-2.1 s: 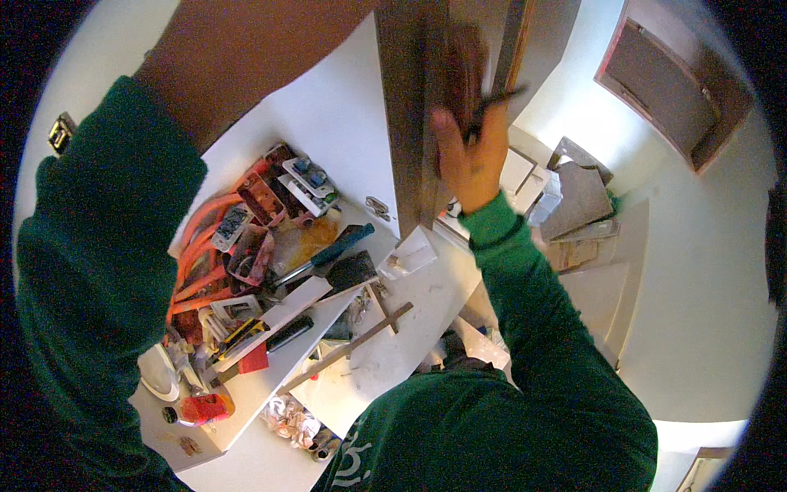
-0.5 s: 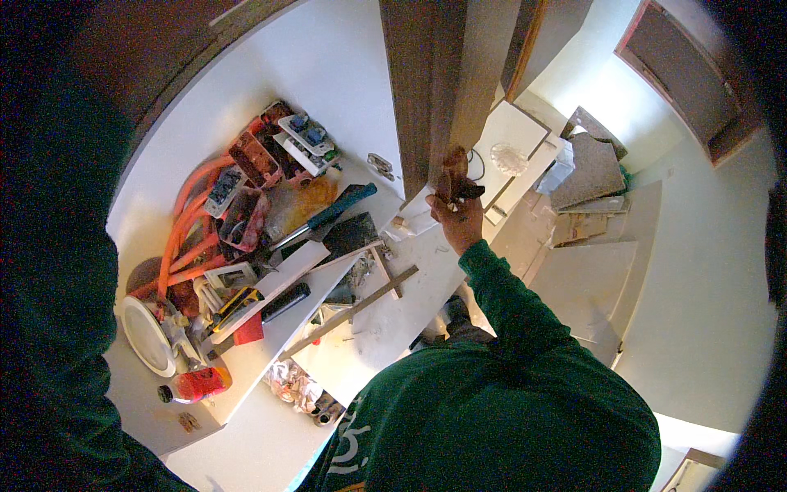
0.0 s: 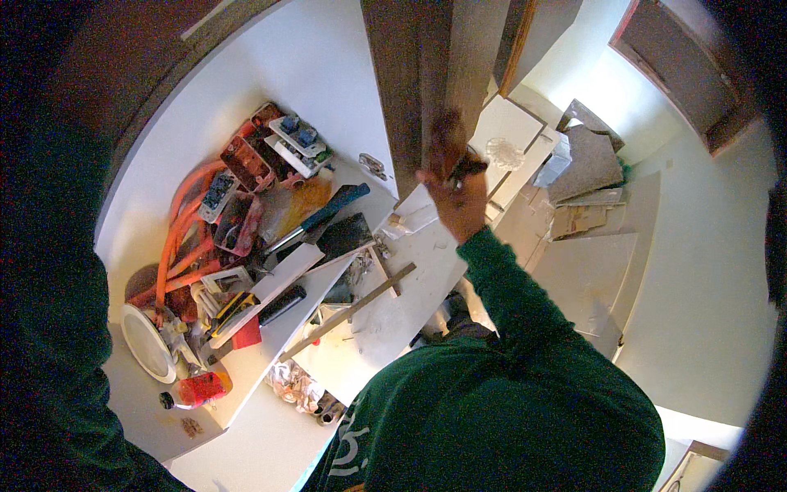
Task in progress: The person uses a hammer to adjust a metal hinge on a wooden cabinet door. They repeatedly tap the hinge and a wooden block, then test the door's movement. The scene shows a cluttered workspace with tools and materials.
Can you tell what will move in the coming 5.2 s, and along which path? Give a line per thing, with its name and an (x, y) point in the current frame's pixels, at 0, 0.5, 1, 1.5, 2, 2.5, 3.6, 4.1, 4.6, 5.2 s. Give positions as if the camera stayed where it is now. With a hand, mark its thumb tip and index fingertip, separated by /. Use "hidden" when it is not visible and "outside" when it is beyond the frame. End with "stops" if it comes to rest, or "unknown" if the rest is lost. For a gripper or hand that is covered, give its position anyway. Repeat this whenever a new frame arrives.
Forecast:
wooden hand plane: (451, 157) (477, 231) (549, 210) (555, 211) (485, 220) (407, 280) (304, 417) (305, 429) (305, 426) (298, 424)
claw hammer with teal handle: (307, 224) (307, 224) (307, 224) (307, 224) (307, 224) (307, 224) (281, 229) (280, 215) (262, 219) (424, 303)
right hand: (422, 177)/(441, 153) (485, 225)/(465, 229) (591, 189)/(514, 197) (613, 238)/(517, 197) (534, 270)/(505, 199) (415, 300)/(408, 284) (292, 231)/(294, 217) (286, 213)/(292, 206) (279, 224)/(280, 214) (414, 368)/(428, 350)

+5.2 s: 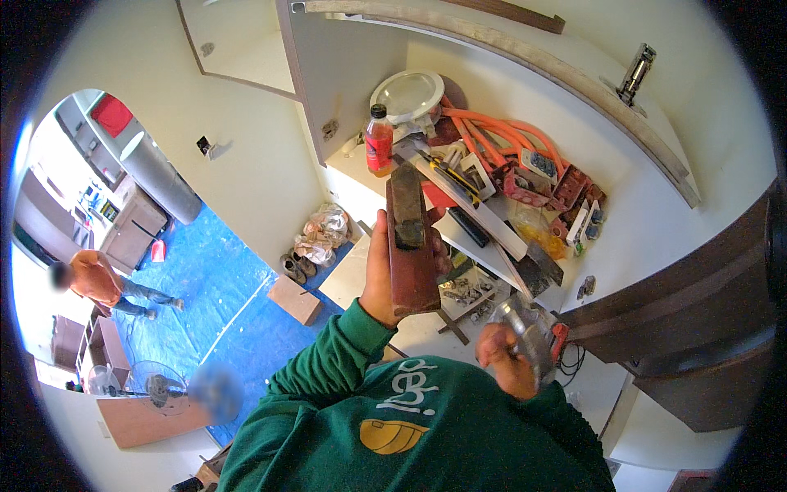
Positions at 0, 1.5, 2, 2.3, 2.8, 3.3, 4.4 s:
wooden hand plane: (411, 244) (409, 244) (417, 248) (420, 249) (413, 253) (406, 259) (391, 264)
claw hammer with teal handle: (523, 342) (481, 353) (510, 343) (498, 350) (488, 353) (479, 357) (477, 368)
left hand: (380, 210)/(441, 212) (362, 223)/(419, 214) (373, 222)/(421, 212) (376, 225)/(422, 215) (371, 229)/(416, 219) (362, 234)/(408, 223) (346, 243)/(403, 235)
right hand: (481, 341)/(488, 351) (468, 366)/(471, 361) (481, 359)/(485, 354) (480, 366)/(472, 357) (462, 369)/(475, 360) (461, 372)/(469, 365) (460, 376)/(463, 375)

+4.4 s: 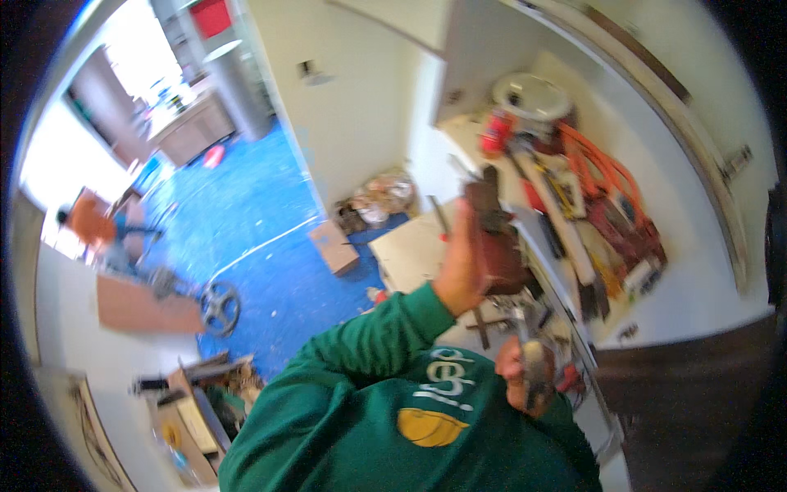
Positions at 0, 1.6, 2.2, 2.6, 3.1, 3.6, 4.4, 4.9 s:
wooden hand plane: (493, 236) (574, 265) (577, 262) (575, 264) stops
left hand: (461, 200)/(512, 215) (562, 214)/(601, 247) (567, 211)/(606, 246) (566, 214)/(604, 247) (566, 214)/(603, 248) (567, 217)/(604, 252) (562, 218)/(596, 238) (561, 216)/(597, 242)
right hand: (509, 367)/(509, 368) (531, 374)/(536, 371) stops

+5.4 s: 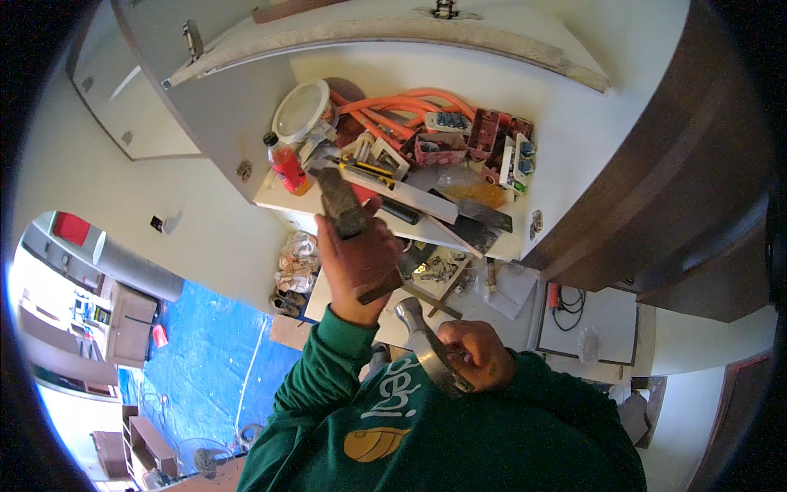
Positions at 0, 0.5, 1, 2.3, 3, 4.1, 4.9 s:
wooden hand plane: (359, 246) (333, 271) (333, 273) (434, 242) (480, 281) (478, 282) (490, 289)
claw hammer with teal handle: (433, 352) (460, 294) (496, 264) (520, 283) (562, 308) (560, 298) (566, 308)
left hand: (316, 218)/(371, 203) (297, 247)/(343, 227) (302, 250)/(348, 235) (406, 249)/(421, 225) (381, 418)/(421, 409) outside (419, 421)/(446, 405)
right hand: (432, 360)/(442, 351) (466, 312)/(455, 315) (493, 274)/(481, 296) (504, 291)/(489, 260) (535, 316)/(535, 286) (527, 322)/(522, 294) (541, 325)/(537, 300)

